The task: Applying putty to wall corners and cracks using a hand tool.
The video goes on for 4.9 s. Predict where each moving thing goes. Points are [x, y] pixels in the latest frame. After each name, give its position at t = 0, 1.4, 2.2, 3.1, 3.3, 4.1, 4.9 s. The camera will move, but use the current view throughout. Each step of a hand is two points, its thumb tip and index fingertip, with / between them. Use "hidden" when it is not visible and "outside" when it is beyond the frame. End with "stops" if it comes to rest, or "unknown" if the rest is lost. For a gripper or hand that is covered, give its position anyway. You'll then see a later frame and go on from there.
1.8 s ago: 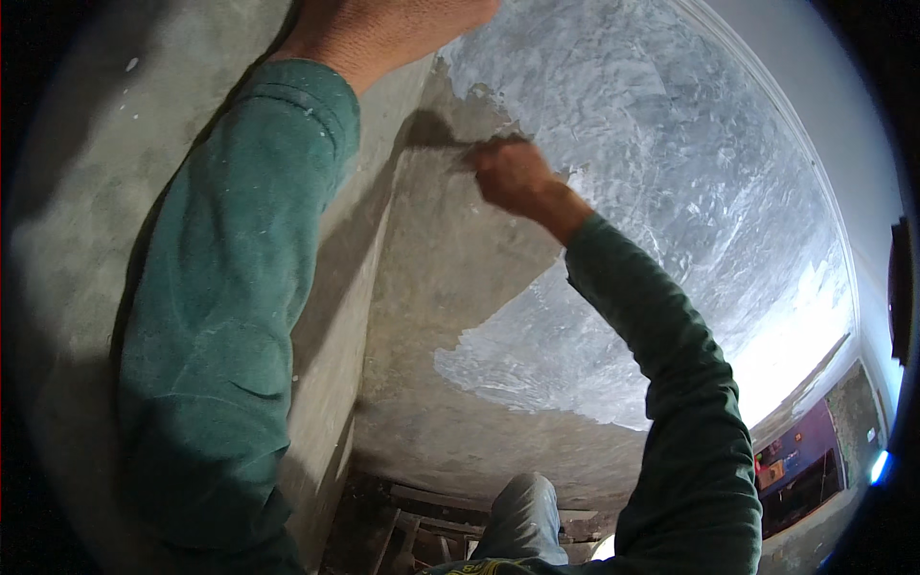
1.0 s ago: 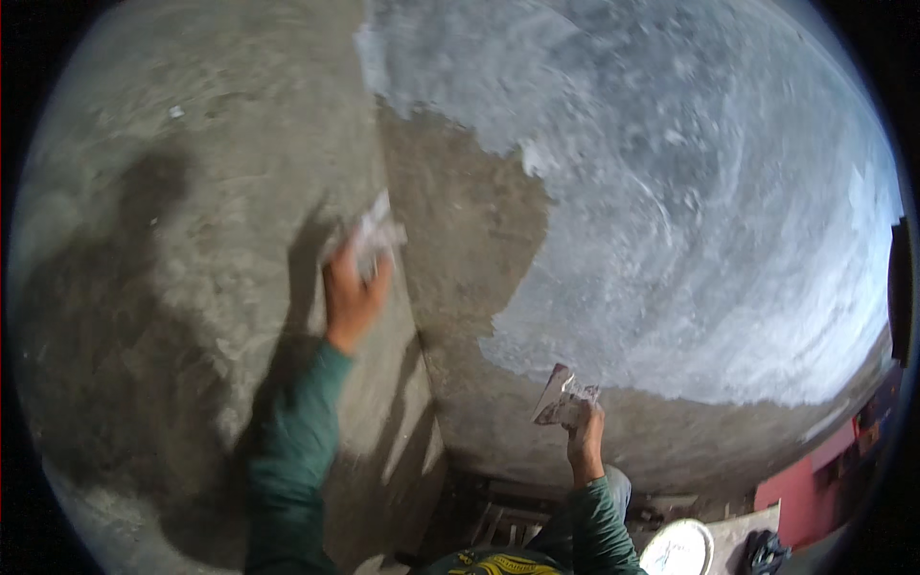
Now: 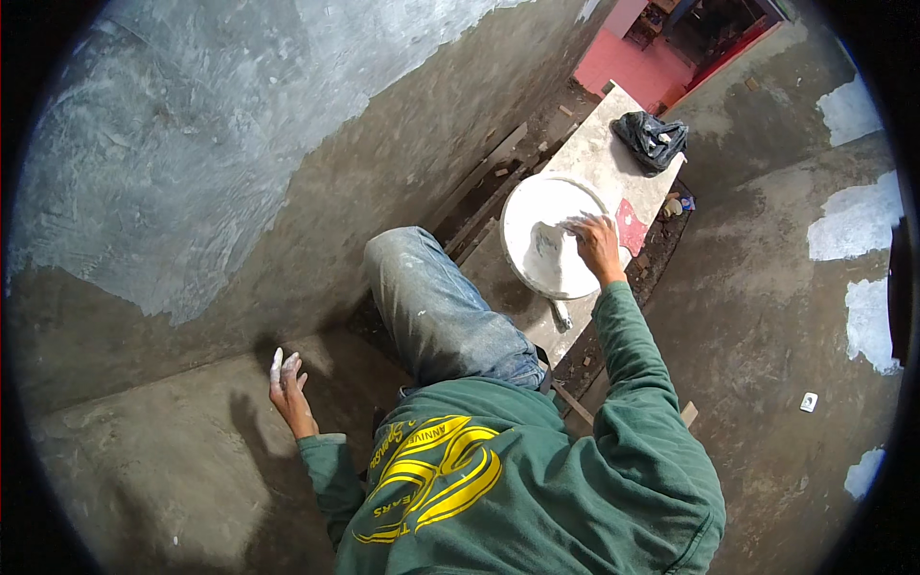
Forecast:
putty-covered red plastic scraper: [551, 253] [298, 260] [224, 418] [112, 527] hidden hidden hidden
left hand: [286, 366]/[279, 350] [314, 330]/[294, 304] [222, 441]/[224, 417] [125, 550]/[124, 538] unknown
right hand: [582, 234]/[571, 224] [343, 262]/[325, 241] [223, 389]/[195, 370] [78, 381]/[73, 366] unknown

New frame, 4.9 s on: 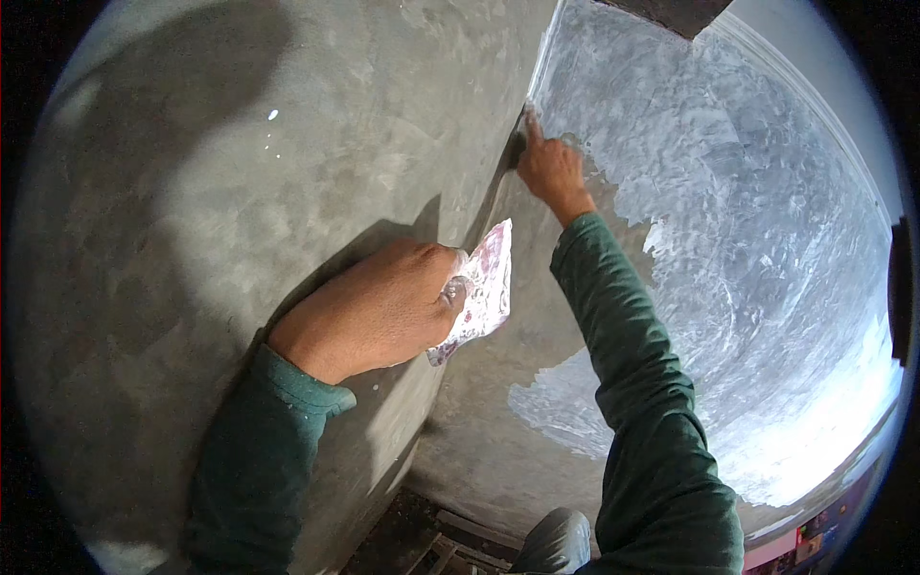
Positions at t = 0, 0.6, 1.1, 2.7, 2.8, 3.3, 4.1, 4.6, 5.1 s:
putty-covered red plastic scraper: [480, 292] [477, 294] [481, 290] [468, 275] [467, 278] [467, 280] [469, 281] [458, 282] [457, 281]
left hand: [449, 298]/[429, 288] [451, 293]/[429, 287] [447, 300]/[428, 295] [454, 280]/[439, 260] [454, 280]/[439, 259] [452, 280]/[435, 263] [449, 285]/[434, 263] [433, 278]/[423, 254] [425, 282]/[418, 253]
right hand: [530, 154]/[534, 107] [521, 208]/[526, 174] [573, 34]/[570, 6] [500, 338]/[504, 289] [498, 332]/[488, 290] [546, 226]/[545, 206] [487, 258]/[498, 223] [460, 324]/[473, 285] [468, 347]/[466, 318]

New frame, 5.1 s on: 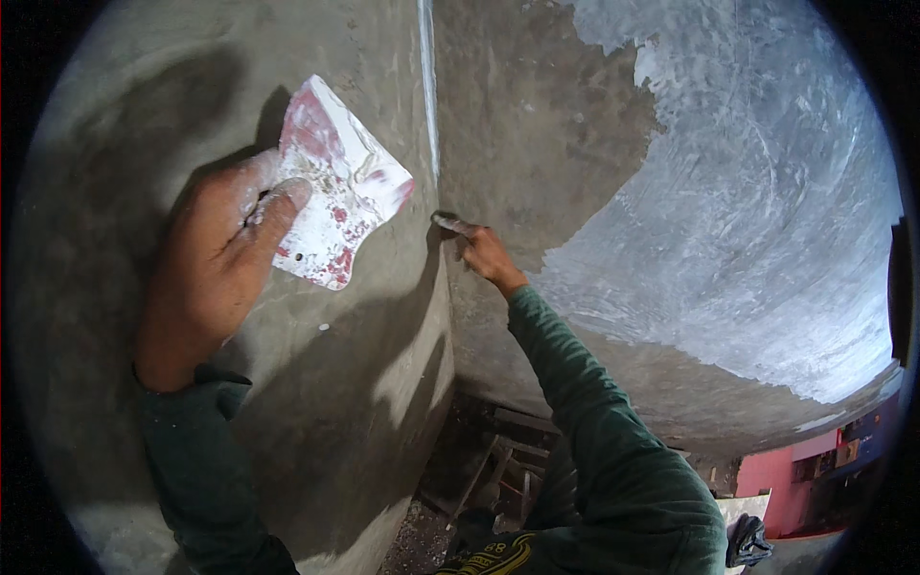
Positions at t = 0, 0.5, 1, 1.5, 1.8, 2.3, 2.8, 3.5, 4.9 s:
putty-covered red plastic scraper: [335, 183] [338, 185] [346, 184] [342, 188] [338, 188] [356, 190] [344, 176] [342, 175] [357, 203]
left hand: [283, 203]/[274, 169] [295, 198]/[285, 174] [312, 196]/[303, 179] [311, 187]/[307, 183] [309, 187]/[303, 199] [330, 212]/[325, 210] [328, 225]/[328, 211] [330, 234]/[324, 232] [334, 226]/[326, 227]
right hand: [457, 242]/[447, 210] [447, 199]/[448, 161] [476, 234]/[475, 209] [428, 220]/[407, 159] [452, 222]/[415, 179] outside unknown

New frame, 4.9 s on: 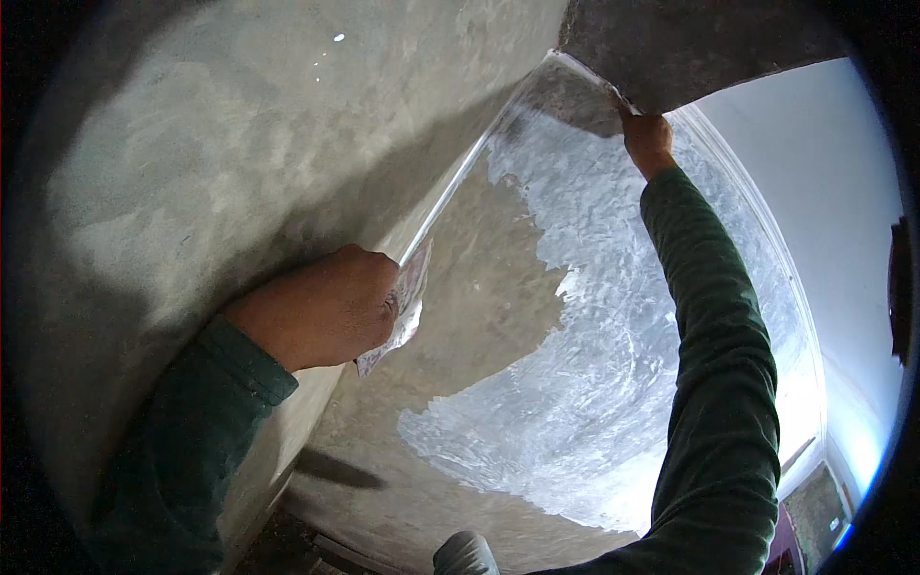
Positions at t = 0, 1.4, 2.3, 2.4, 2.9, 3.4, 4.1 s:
putty-covered red plastic scraper: [404, 305] [453, 307] [431, 309] [426, 308] [415, 306] [412, 313] [409, 315]
left hand: [383, 311]/[362, 307] [434, 281]/[423, 271] [417, 282]/[409, 291] [411, 286]/[397, 298] [393, 291]/[376, 294] [399, 303]/[379, 308] [388, 304]/[368, 310]
right hand: [629, 113]/[621, 88] [561, 349]/[538, 290] [599, 280]/[567, 246] [608, 226]/[604, 191] [643, 127]/[620, 94] [635, 119]/[620, 87] [638, 140]/[620, 105]

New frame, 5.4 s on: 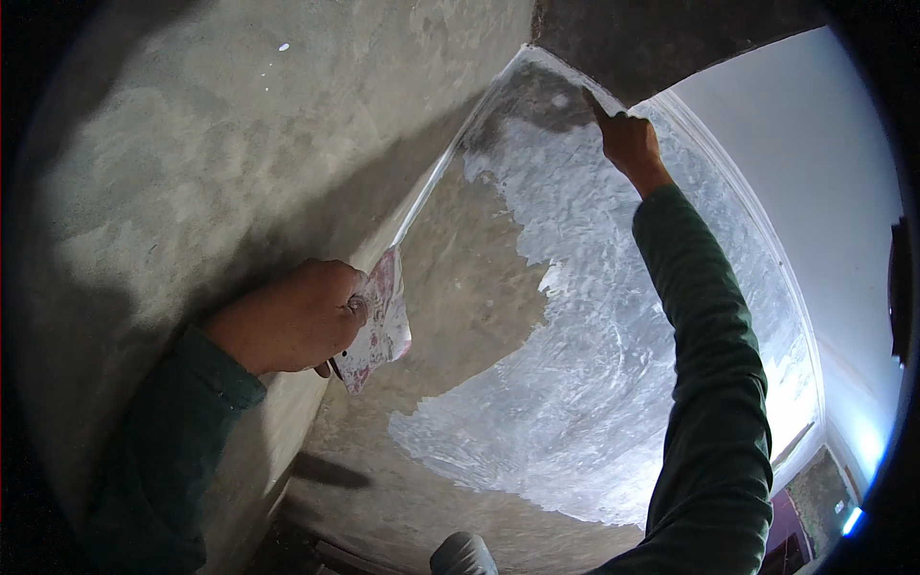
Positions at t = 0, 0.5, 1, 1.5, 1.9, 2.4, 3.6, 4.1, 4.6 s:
putty-covered red plastic scraper: [377, 321] [371, 321] [358, 317] [371, 318] [367, 319] [363, 320] [381, 318] [378, 317] [424, 358]
left hand: [357, 311]/[334, 318] [357, 308]/[342, 318] [340, 311]/[331, 303] [358, 310]/[348, 302] [352, 306]/[339, 301] [347, 307]/[333, 299] [362, 301]/[358, 292] [366, 302]/[367, 298] [403, 364]/[415, 357]
right hand: [615, 127]/[593, 92] [645, 159]/[641, 121] [629, 121]/[621, 114] [628, 145]/[623, 119] [617, 130]/[610, 116] [610, 132]/[613, 109] [497, 340]/[495, 310] [494, 385]/[487, 349] [467, 398]/[447, 369]

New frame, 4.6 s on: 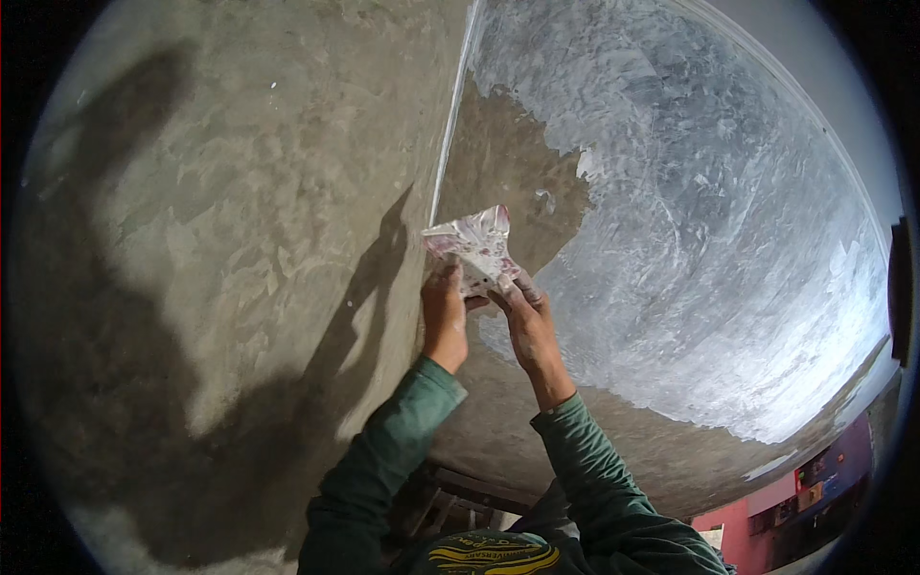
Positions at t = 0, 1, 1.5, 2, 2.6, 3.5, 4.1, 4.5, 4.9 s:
putty-covered red plastic scraper: [473, 253] [481, 56] [493, 65] [521, 40] [483, 77] [481, 109] [474, 95] stops
left hand: [455, 260]/[467, 254] [233, 440]/[214, 406] [229, 436]/[208, 404] [239, 434]/[215, 405] [245, 422]/[221, 396] [257, 436]/[234, 405] [241, 439]/[225, 415] [242, 437]/[226, 413] [249, 425]/[234, 399]
right hand: [513, 280]/[496, 260] [510, 63]/[494, 61] [525, 85]/[512, 79] [546, 44]/[535, 40] [495, 97]/[491, 86] [492, 125]/[478, 124] [502, 111]/[482, 111] [484, 109]/[466, 107] [494, 111]/[475, 108]

